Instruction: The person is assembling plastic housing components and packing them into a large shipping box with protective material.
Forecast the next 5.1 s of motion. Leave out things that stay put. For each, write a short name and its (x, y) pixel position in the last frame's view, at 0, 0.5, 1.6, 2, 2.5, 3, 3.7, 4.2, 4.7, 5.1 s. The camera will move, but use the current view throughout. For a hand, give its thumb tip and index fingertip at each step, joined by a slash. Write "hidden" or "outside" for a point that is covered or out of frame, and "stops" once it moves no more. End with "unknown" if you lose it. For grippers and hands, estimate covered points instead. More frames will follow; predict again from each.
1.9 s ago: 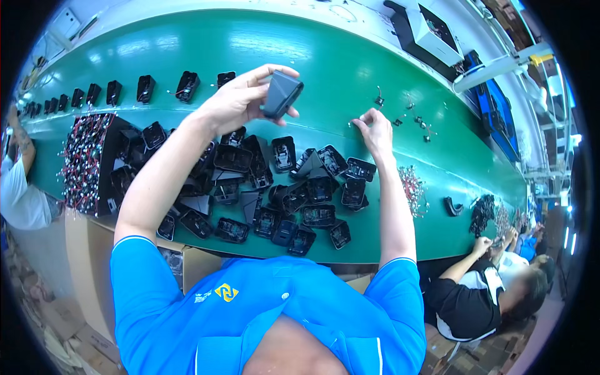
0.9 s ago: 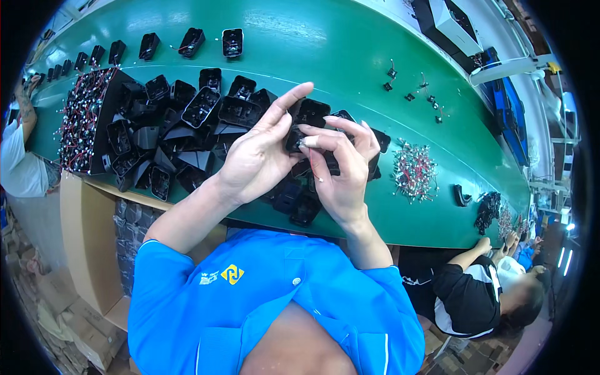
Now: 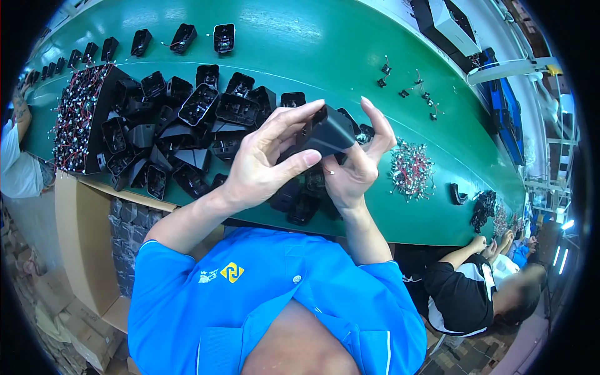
black plastic housing: (326, 133) (253, 61) (252, 42) stops
black plastic housing: hidden hidden (303, 111) (324, 103) (397, 115) (395, 132) (412, 131) (428, 154) (368, 53) (346, 58)
small wired switch component: (381, 82) (381, 82) (365, 82) (365, 82) (366, 82) (366, 81) (328, 127) hidden hidden hidden
left hand: (314, 154)/(315, 105) (237, 87)/(235, 61) (256, 105)/(264, 72) (261, 88)/(285, 57) (301, 106)/(333, 83) (299, 102)/(322, 84) (320, 116)/(323, 84) (354, 155)/(350, 103) (280, 71)/(273, 53) (236, 88)/(244, 75)
right hand: (319, 144)/(323, 134) (258, 88)/(258, 64) (369, 88)/(371, 81) (353, 84)/(360, 80) (364, 95)/(377, 99) (371, 90)/(373, 85) (338, 139)/(339, 133) (351, 142)/(357, 127) (298, 78)/(307, 59) (315, 72)/(322, 56)

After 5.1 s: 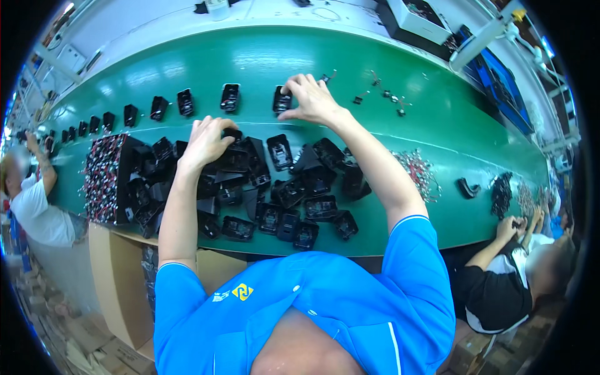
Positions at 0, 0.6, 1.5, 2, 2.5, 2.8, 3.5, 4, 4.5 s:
black plastic housing: (282, 100) (257, 104) stops
black plastic housing: (231, 137) (228, 124) (237, 159) (269, 152) (291, 157) (297, 157) (318, 104) (303, 103) (303, 103)
black plastic housing: hidden hidden hidden (253, 142) (253, 142) (253, 142) (253, 142) (255, 139) (230, 140)
small wired switch component: (358, 99) (354, 108) (333, 106) (279, 163) hidden hidden hidden hidden hidden
small wired switch component: (325, 79) (325, 79) (325, 79) (325, 79) (325, 79) (325, 79) (325, 79) (303, 77) (322, 66)
left hand: (229, 140)/(234, 127) (234, 117)/(236, 92) (245, 148)/(247, 126) (263, 144)/(277, 119) (306, 171)/(287, 126) (311, 177)/(302, 131) (259, 144)/(253, 124) (267, 154)/(264, 128) (210, 120)/(250, 104)
right hand: (294, 110)/(297, 93) (360, 110)/(358, 105) (345, 110)/(346, 104) (297, 168)/(290, 165) (309, 168)/(309, 159) (313, 168)/(314, 154) (319, 118)/(324, 106) (303, 71)/(312, 69) (315, 71)/(325, 62)

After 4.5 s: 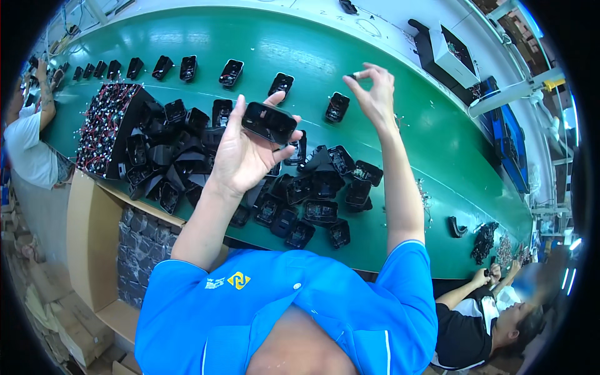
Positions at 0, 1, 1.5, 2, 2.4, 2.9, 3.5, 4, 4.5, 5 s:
black plastic housing: (269, 123) (327, 146) (353, 155) (357, 154) (369, 172) (355, 151) (376, 119) (364, 114) stops
black plastic housing: (297, 148) (297, 148) (297, 148) (297, 148) (297, 148) (297, 148) (294, 147) (314, 136) (323, 148) (345, 150)
small wired switch component: (354, 76) (326, 192) (376, 175) (368, 167) hidden hidden hidden hidden hidden hidden
small wired switch component: (407, 136) (407, 136) (407, 136) (407, 136) (407, 136) (407, 136) (385, 122) (378, 118) (418, 120) (353, 167)
left hand: (239, 97)/(284, 92) (292, 142)/(303, 129) (307, 151)/(317, 132) (318, 156)/(324, 133) (337, 188)/(337, 142) (326, 163)/(324, 139) (290, 144)/(295, 126) (311, 136)/(321, 119) (314, 142)/(328, 122) (332, 143)/(340, 119)
right hand: (348, 79)/(360, 73) (299, 197)/(302, 191) (328, 180)/(336, 175) (330, 177)/(334, 170) (340, 180)/(345, 179) (327, 171)/(335, 157) (358, 125)/(367, 112) (374, 120)/(379, 121) (417, 132)/(418, 129) (331, 177)/(335, 170)

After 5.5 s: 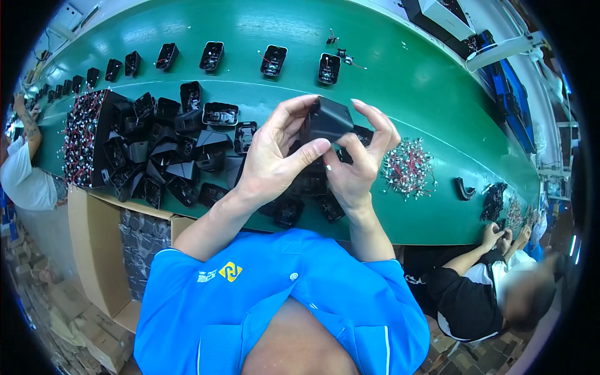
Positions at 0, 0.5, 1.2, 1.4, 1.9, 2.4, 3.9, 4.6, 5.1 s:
black plastic housing: (327, 122) (324, 111) (377, 84) (379, 82) (357, 78) stops
black plastic housing: (220, 114) (220, 114) (227, 114) (226, 115) (224, 90) (239, 107) (373, 78) (405, 94) (401, 94)
black plastic housing: (190, 96) (190, 96) (190, 96) (190, 96) (190, 96) (190, 96) (190, 96) (189, 96) (226, 87)
small wired switch component: (348, 60) (348, 60) (348, 60) (348, 60) (338, 54) (308, 61) hidden hidden hidden
small wired switch component: (341, 53) (341, 53) (341, 53) (341, 53) (341, 53) (341, 53) (341, 53) (341, 53) (311, 44)
left hand: (321, 140)/(313, 89) (307, 132)/(311, 103) (226, 111)/(228, 96) (224, 111)/(228, 100) (223, 93)/(222, 64) (256, 98)/(278, 77) (286, 105)/(279, 68) (186, 97)/(182, 83) (222, 79)/(234, 70)
right hand: (323, 142)/(324, 134) (304, 145)/(313, 124) (367, 101)/(373, 89) (363, 91)/(370, 79) (341, 57)/(345, 54) (338, 81)/(342, 70) (350, 101)/(362, 89) (392, 112)/(400, 100) (307, 40)/(320, 40)

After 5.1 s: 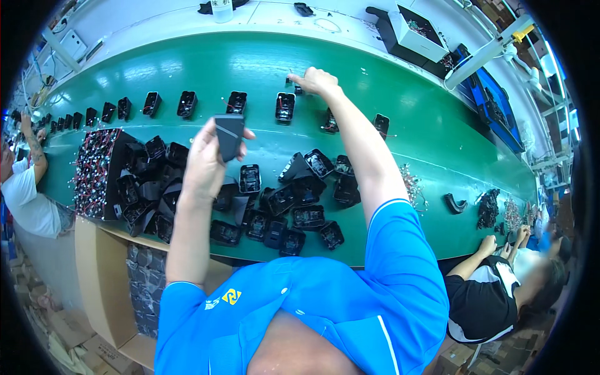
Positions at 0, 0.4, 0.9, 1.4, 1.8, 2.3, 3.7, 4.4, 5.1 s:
black plastic housing: (229, 136) (247, 147) (288, 148) (320, 158) (324, 150) (352, 161) hidden (386, 133) (386, 133)
black plastic housing: (249, 178) (249, 178) (249, 178) (249, 178) (249, 178) (249, 178) (232, 133) (209, 139) (251, 148)
small wired switch component: (298, 90) (318, 87) (297, 204) (332, 175) (336, 166) hidden hidden hidden hidden
small wired switch component: (289, 82) (289, 82) (289, 82) (289, 82) (289, 82) (289, 82) (289, 82) (258, 113) (269, 179)
left hand: (225, 129)/(235, 120) (249, 141)/(263, 130) (284, 145)/(300, 131) (297, 144)/(310, 124) (321, 161)/(317, 131) (339, 183)/(339, 148) (232, 140)/(233, 117) (212, 138)/(227, 118) (244, 145)/(248, 117)
right hand: (295, 86)/(306, 84) (319, 88)/(322, 84) (290, 212)/(292, 204) (320, 178)/(320, 173) (324, 173)/(325, 166) (339, 171)/(344, 170) (340, 89)/(345, 82) (268, 124)/(272, 110) (277, 184)/(280, 180)

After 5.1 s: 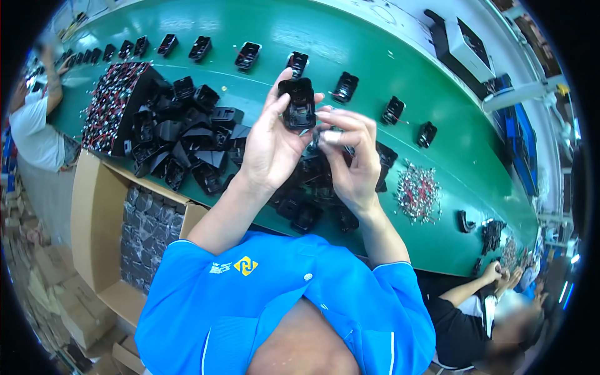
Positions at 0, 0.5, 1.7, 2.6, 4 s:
black plastic housing: (297, 103) (339, 117) (434, 125) (448, 150) (445, 148)
small wired switch component: (317, 137) (332, 128) hidden hidden hidden
left hand: (287, 99)/(297, 73) (319, 112)/(329, 84) (241, 64)/(223, 35) (113, 96)/(103, 104) (199, 6)/(192, 18)
right hand: (312, 149)/(317, 145) (336, 138)/(338, 137) (419, 133)/(431, 129) (445, 163)/(450, 156) (304, 52)/(269, 64)

